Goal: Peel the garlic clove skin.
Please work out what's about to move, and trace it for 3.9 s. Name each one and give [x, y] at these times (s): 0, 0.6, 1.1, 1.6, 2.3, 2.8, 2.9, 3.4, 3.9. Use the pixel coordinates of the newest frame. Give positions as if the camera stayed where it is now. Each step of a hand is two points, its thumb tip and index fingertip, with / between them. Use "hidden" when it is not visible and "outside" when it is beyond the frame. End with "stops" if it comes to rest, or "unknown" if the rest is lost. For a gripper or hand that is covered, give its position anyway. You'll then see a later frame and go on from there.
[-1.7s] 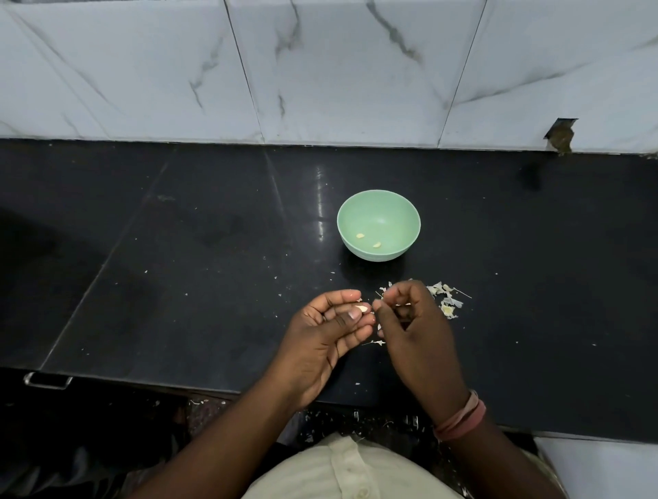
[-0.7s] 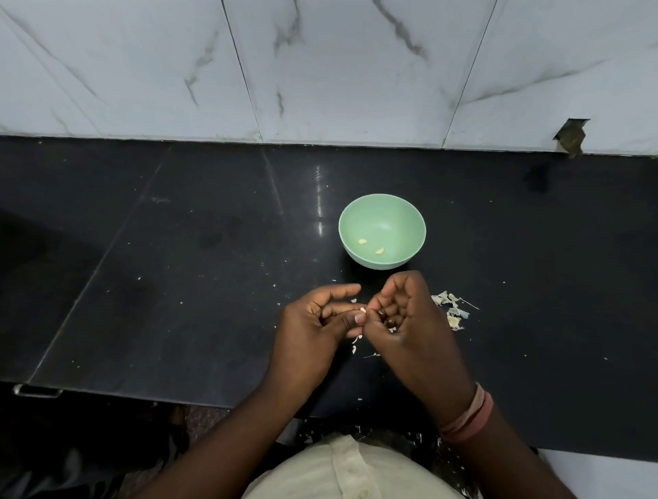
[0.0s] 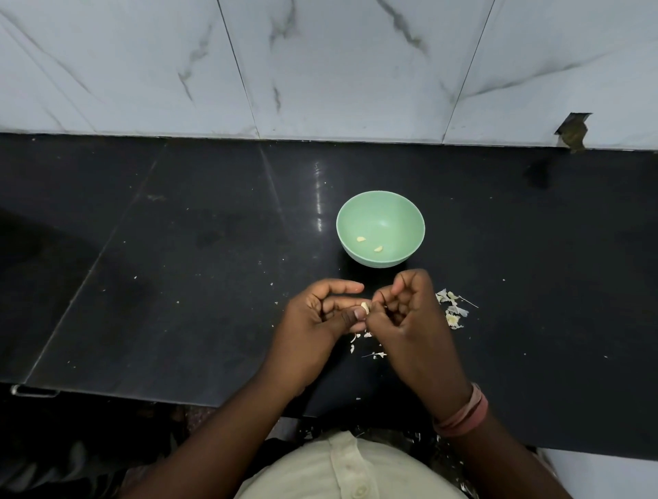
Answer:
left hand: [361, 310]/[360, 288] [355, 309]/[354, 290] [359, 315]/[359, 302] [363, 312]/[364, 300] [358, 314]/[359, 304] [363, 319]/[362, 305] [363, 320]/[362, 306] [363, 318]/[370, 305] [362, 318]/[369, 300]
right hand: [366, 308]/[390, 294] [364, 309]/[368, 273] [364, 311]/[375, 281] [365, 311]/[383, 290] [370, 312]/[363, 303] [368, 315]/[372, 322] [368, 316]/[373, 325] [372, 319]/[376, 326] [392, 290]/[397, 321]

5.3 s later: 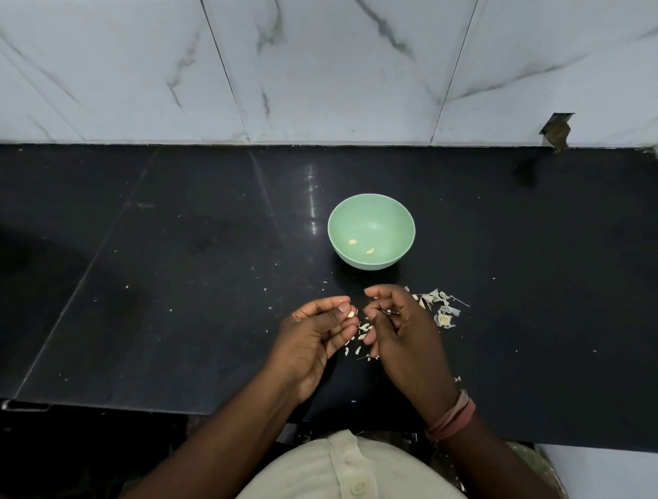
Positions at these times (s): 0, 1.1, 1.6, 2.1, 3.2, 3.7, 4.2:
small pale garlic clove: [351, 314] [357, 287] [371, 244] [350, 237] stops
small pale garlic clove: hidden hidden hidden hidden [399, 301] [377, 308] [372, 314]
left hand: [348, 310]/[349, 301] [351, 286]/[351, 264] [356, 272]/[356, 267] [381, 291]/[383, 290] [395, 307]/[401, 298] [373, 318]/[377, 312] [367, 318]/[370, 312]
right hand: [375, 316]/[365, 296] [359, 292]/[349, 277] [374, 248]/[374, 243] [440, 292]/[431, 285] [407, 304]/[409, 307] [386, 316]/[381, 307] [377, 318]/[373, 318]

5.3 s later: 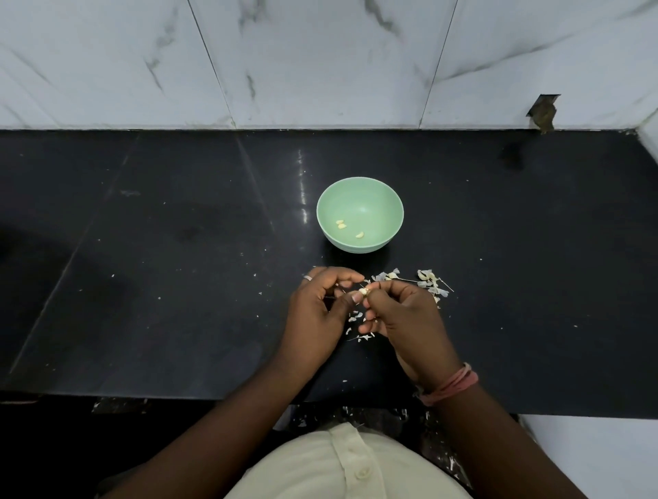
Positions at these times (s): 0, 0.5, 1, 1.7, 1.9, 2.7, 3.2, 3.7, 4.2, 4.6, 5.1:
small pale garlic clove: [363, 291] [357, 294] [345, 289] [352, 302] [355, 308] [353, 311] [357, 310] [359, 317] [356, 311] [357, 310] [352, 299]
left hand: [354, 295]/[361, 278] [354, 295]/[354, 285] [341, 295]/[339, 283] [345, 299]/[353, 305] [351, 306]/[358, 313] [350, 310]/[353, 317] [356, 307]/[363, 314] [358, 319]/[361, 324] [350, 308]/[357, 315] [355, 318]/[362, 319] [351, 302]/[353, 303]
right hand: [368, 298]/[359, 297] [363, 300]/[355, 300] [358, 297]/[355, 288] [362, 304]/[353, 308] [363, 310]/[356, 314] [356, 313]/[351, 313] [359, 304]/[357, 304] [359, 316]/[357, 317] [356, 307]/[352, 310] [359, 306]/[356, 311] [353, 311]/[356, 289]

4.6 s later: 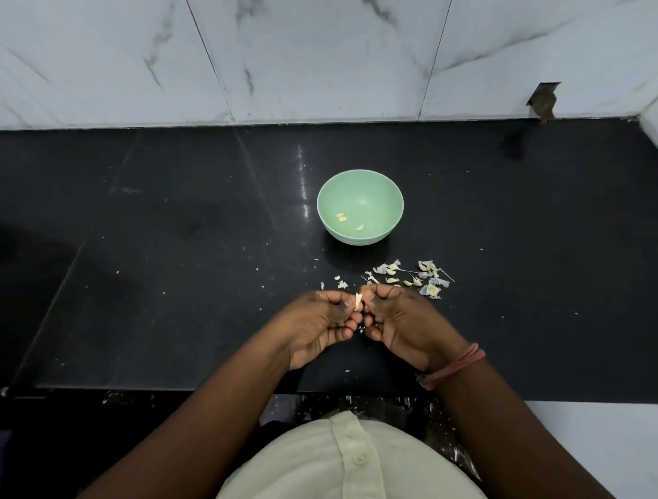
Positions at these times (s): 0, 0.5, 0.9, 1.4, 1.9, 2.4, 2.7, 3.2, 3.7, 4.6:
small pale garlic clove: [358, 300] [354, 289] [356, 288] [357, 283] [362, 285] [363, 286] [360, 285] [352, 287] [357, 284] [347, 283]
left hand: [356, 308]/[364, 308] [352, 293]/[354, 293] [353, 297]/[357, 288] [356, 292]/[357, 283] [359, 291]/[360, 286] [357, 289]/[359, 283] [359, 293]/[359, 288] [351, 291]/[350, 286] [354, 287]/[356, 283] [342, 290]/[350, 277]
right hand: [360, 296]/[357, 301] [354, 301]/[357, 279] [359, 291]/[356, 286] [361, 286]/[358, 291] [366, 289]/[360, 297] [366, 288]/[361, 299] [367, 293]/[360, 298] [363, 285]/[364, 280] [362, 285]/[357, 286] [372, 291]/[364, 285]

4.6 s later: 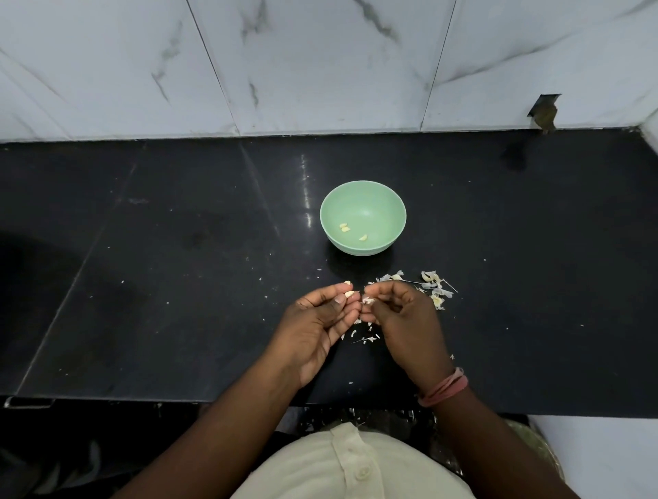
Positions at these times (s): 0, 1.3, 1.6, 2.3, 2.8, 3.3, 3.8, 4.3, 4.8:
small pale garlic clove: [350, 294] [359, 297] [360, 294] [363, 293] [363, 289] [360, 295] [355, 289] [359, 290] [350, 286]
left hand: [345, 301]/[352, 288] [355, 306]/[358, 294] [353, 298]/[356, 291] [358, 294]/[359, 284] [357, 290]/[358, 277] [356, 297]/[355, 277] [351, 293]/[347, 275] [353, 295]/[349, 281] [346, 289]/[343, 272]
right hand: [375, 302]/[367, 296] [366, 299]/[359, 303] [371, 289]/[361, 292] [368, 295]/[362, 300] [368, 291]/[367, 295] [375, 284]/[375, 291] [362, 292]/[360, 281] [366, 290]/[360, 290] [391, 295]/[372, 294]

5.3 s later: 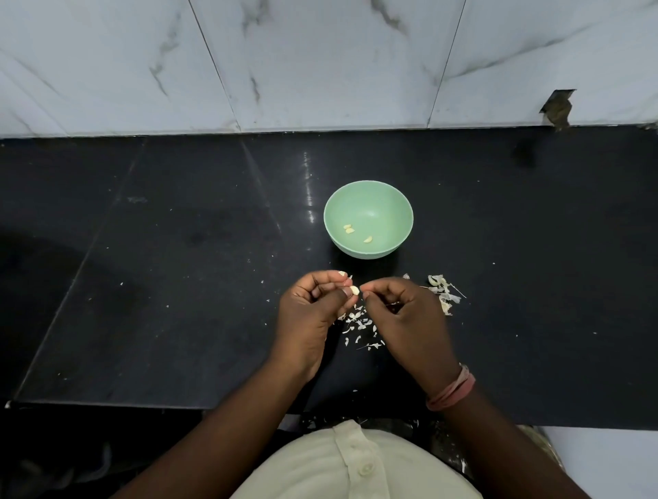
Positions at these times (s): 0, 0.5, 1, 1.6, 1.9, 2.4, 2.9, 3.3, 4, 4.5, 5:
small pale garlic clove: [355, 290] [361, 295] [365, 295] [360, 297] [348, 293] [348, 301] [360, 298] [360, 293] [374, 227] [371, 233] [371, 233]
left hand: [348, 292]/[345, 279] [357, 296]/[354, 285] [361, 295]/[359, 282] [356, 301]/[352, 282] [346, 299]/[345, 278] [349, 298]/[345, 284] [357, 297]/[346, 286] [353, 295]/[339, 282] [348, 256]/[355, 259] [376, 290]/[387, 282] [385, 295]/[399, 290]
right hand: [366, 295]/[360, 291] [363, 297]/[364, 304] [367, 299]/[370, 306] [369, 300]/[366, 305] [388, 293]/[384, 314] [376, 300]/[371, 289] [363, 307]/[361, 281] [364, 301]/[356, 291] [379, 233]/[370, 226] [441, 273]/[432, 269] [451, 284]/[440, 280]

